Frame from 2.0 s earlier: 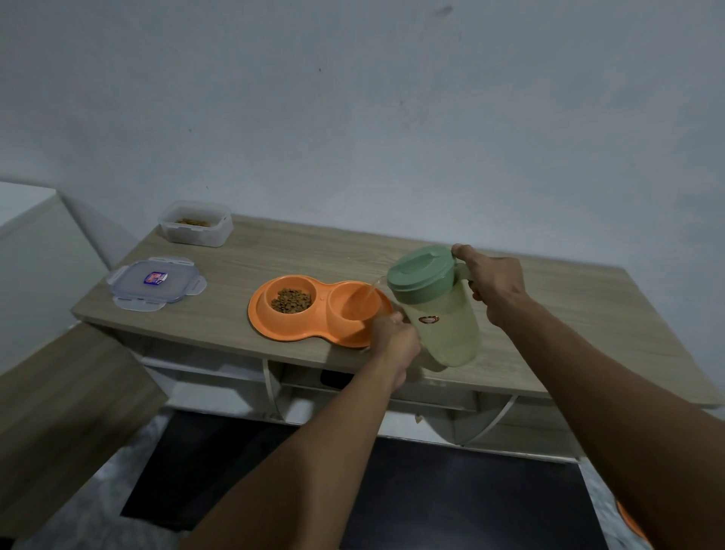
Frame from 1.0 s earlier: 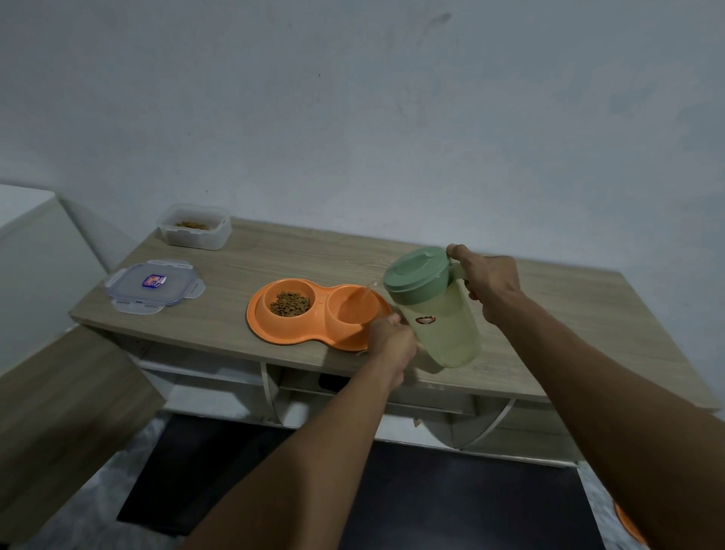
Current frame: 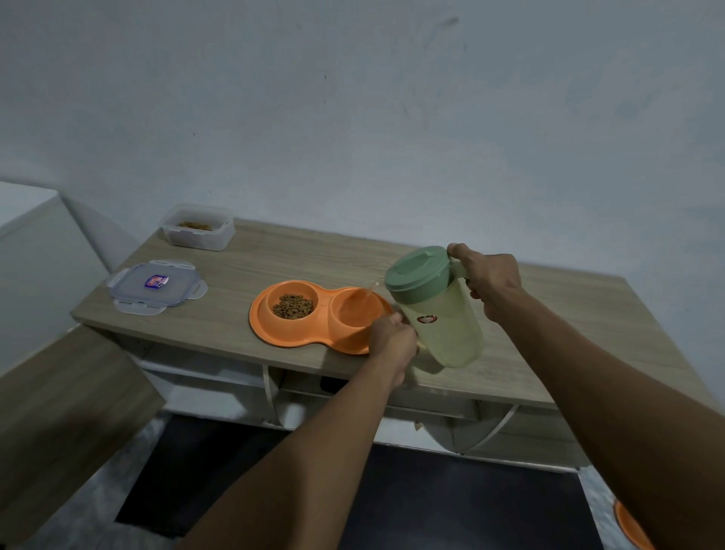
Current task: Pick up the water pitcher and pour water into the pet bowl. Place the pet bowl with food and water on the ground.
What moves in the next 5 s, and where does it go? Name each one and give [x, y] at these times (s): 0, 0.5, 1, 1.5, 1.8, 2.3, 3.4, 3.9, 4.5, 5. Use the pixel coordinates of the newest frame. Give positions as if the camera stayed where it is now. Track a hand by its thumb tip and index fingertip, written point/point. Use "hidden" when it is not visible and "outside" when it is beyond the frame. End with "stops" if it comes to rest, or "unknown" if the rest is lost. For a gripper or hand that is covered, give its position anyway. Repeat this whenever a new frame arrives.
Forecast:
water pitcher with green lid: [435, 307] [433, 306] [433, 305] [426, 303] [442, 293] [475, 281] [465, 259] stops
left hand: [410, 339]/[422, 312] [409, 335]/[421, 317] [410, 336]/[419, 312] [396, 298]/[411, 273] [425, 264]/[435, 265] [476, 243]/[476, 249] [467, 226]/[469, 233] [404, 251]/[402, 264] [275, 292]/[251, 296] [271, 298]/[259, 308]
right hand: [448, 245]/[460, 272] [445, 244]/[457, 270] [445, 242]/[457, 269] [466, 256]/[463, 278] [490, 257]/[483, 275] [523, 246]/[516, 265] [513, 225]/[502, 254] [506, 275]/[495, 290] [368, 307]/[391, 324] [372, 316]/[385, 327]

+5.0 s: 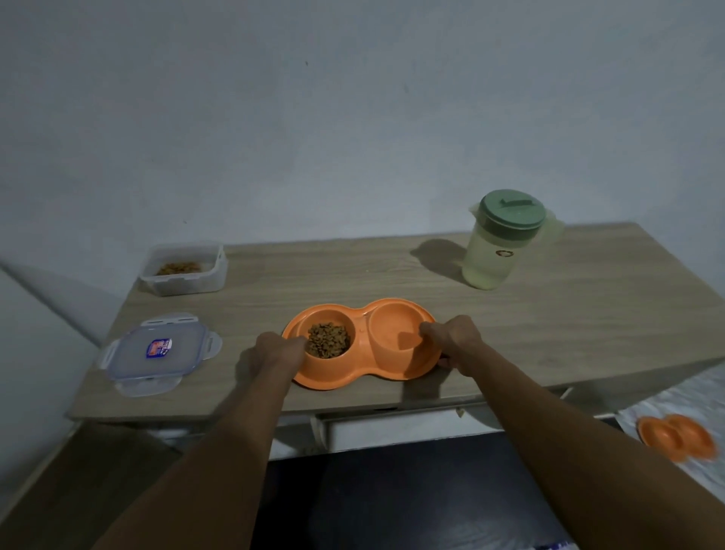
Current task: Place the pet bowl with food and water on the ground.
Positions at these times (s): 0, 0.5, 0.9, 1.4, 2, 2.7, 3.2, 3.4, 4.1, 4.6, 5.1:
orange double pet bowl: [362, 342] [379, 341] [463, 402] outside outside outside outside outside outside outside [697, 381]
left hand: [306, 339]/[293, 353] [327, 321]/[308, 334] [414, 354]/[384, 349] outside/[660, 502] outside outside outside outside outside outside [670, 384]/[658, 389]
right hand: [417, 329]/[432, 337] [444, 339]/[464, 355] [553, 443]/[574, 470] outside unknown

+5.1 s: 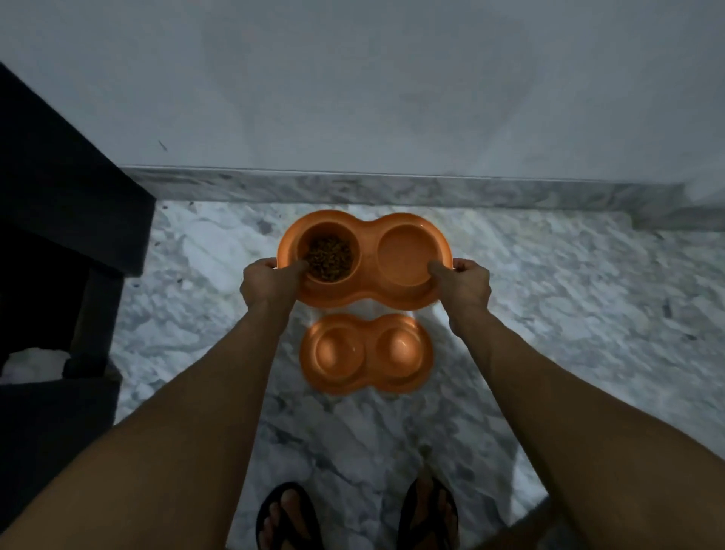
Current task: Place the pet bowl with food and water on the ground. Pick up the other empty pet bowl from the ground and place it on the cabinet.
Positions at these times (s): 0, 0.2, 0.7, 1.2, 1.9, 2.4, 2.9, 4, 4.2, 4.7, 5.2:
orange double pet bowl: [365, 260] [363, 269] [358, 270] [357, 268] [345, 276] stops
orange double pet bowl: [367, 353] [367, 353] [367, 353] [367, 353] [367, 361] [367, 338] [391, 236] hidden hidden hidden hidden
left hand: [306, 258]/[292, 268] [314, 266]/[308, 279] [318, 268]/[312, 282] [316, 264]/[303, 285] [329, 361]/[307, 357] [320, 334]/[298, 328] [182, 221]/[141, 231] unknown
right hand: [430, 263]/[439, 272] [415, 269]/[422, 279] [403, 268]/[416, 272] [403, 261]/[416, 269] [410, 354]/[423, 355] [420, 331]/[435, 326] [588, 206]/[579, 228] unknown

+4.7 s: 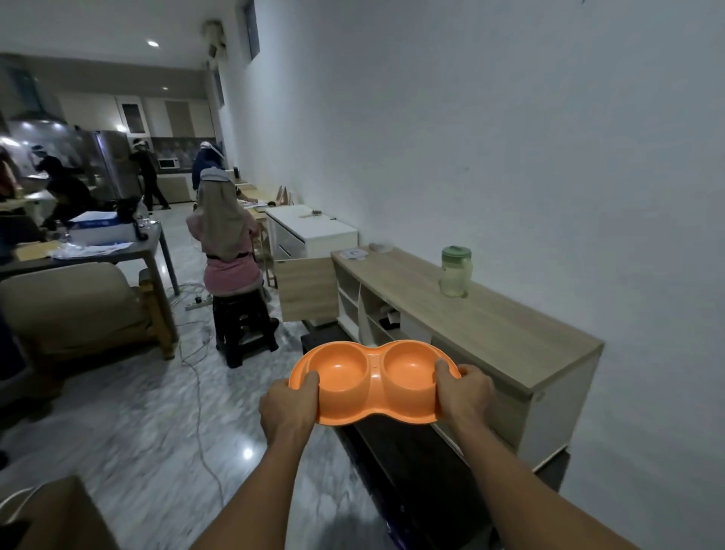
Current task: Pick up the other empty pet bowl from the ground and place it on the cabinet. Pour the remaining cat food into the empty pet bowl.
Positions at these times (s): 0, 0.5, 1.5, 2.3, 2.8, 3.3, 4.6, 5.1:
orange double pet bowl: [375, 381] [352, 292] [341, 252] [375, 262] [372, 267] stops
left hand: [310, 372]/[306, 394] [307, 285]/[306, 299] [319, 241]/[316, 251] [362, 250]/[359, 256] [362, 255]/[357, 261] [363, 258]/[358, 264] [356, 237]/[354, 243] [353, 231]/[350, 238]
right hand: [441, 357]/[451, 369] [398, 275]/[404, 286] [368, 245]/[376, 255] [391, 264]/[397, 274] [387, 271]/[394, 281] [388, 275]/[390, 285] [384, 246]/[391, 252] [369, 240]/[375, 246]

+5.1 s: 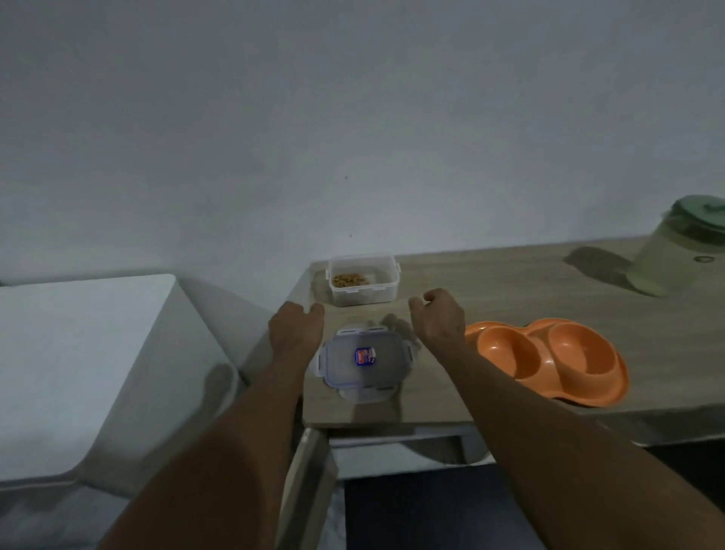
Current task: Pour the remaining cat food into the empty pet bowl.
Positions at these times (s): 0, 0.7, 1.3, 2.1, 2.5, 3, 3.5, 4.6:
clear plastic food container: [364, 280] [364, 277] [455, 252] [553, 309] [565, 307] [566, 312] [571, 312] [580, 309]
left hand: [317, 301]/[304, 322] [330, 278]/[329, 282] [417, 243]/[417, 257] [508, 330]/[514, 324] [511, 374]/[475, 331] [514, 406]/[482, 350] stops
right hand: [415, 296]/[428, 295] [396, 273]/[393, 288] [499, 235]/[491, 257] [587, 288]/[581, 311] [602, 291]/[597, 305] [593, 291]/[597, 303] [595, 290]/[600, 300] [598, 286]/[617, 297]

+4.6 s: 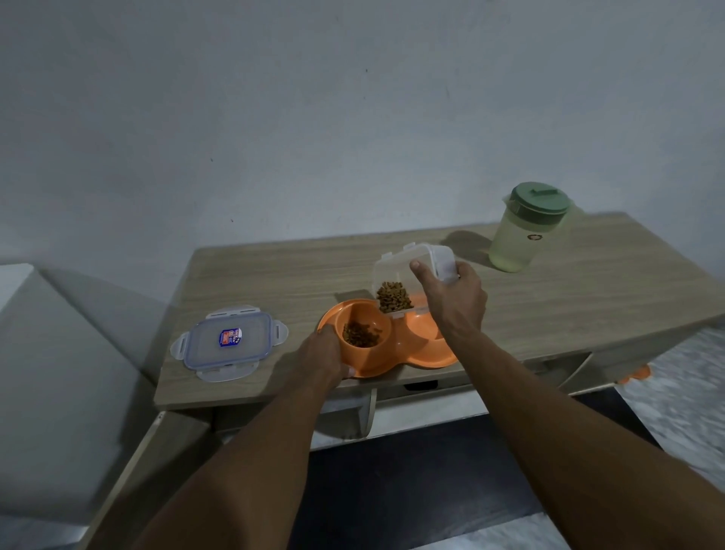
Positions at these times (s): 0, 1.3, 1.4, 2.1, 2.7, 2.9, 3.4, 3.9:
clear plastic food container: [412, 280] [415, 278] [417, 278] [418, 279] [386, 285] [349, 281] [217, 254] [221, 263]
left hand: [359, 372]/[338, 327] [359, 372]/[336, 329] [360, 372]/[336, 328] [341, 328]/[339, 319] [341, 288]/[348, 284] [303, 287]/[309, 288] [189, 269]/[198, 254] [198, 282]/[199, 267]
right hand: [414, 257]/[441, 268] [417, 257]/[446, 267] [417, 258]/[448, 265] [442, 259]/[442, 286] [411, 247]/[403, 282] [379, 240]/[373, 271] [263, 253]/[256, 271] [260, 263]/[257, 273]

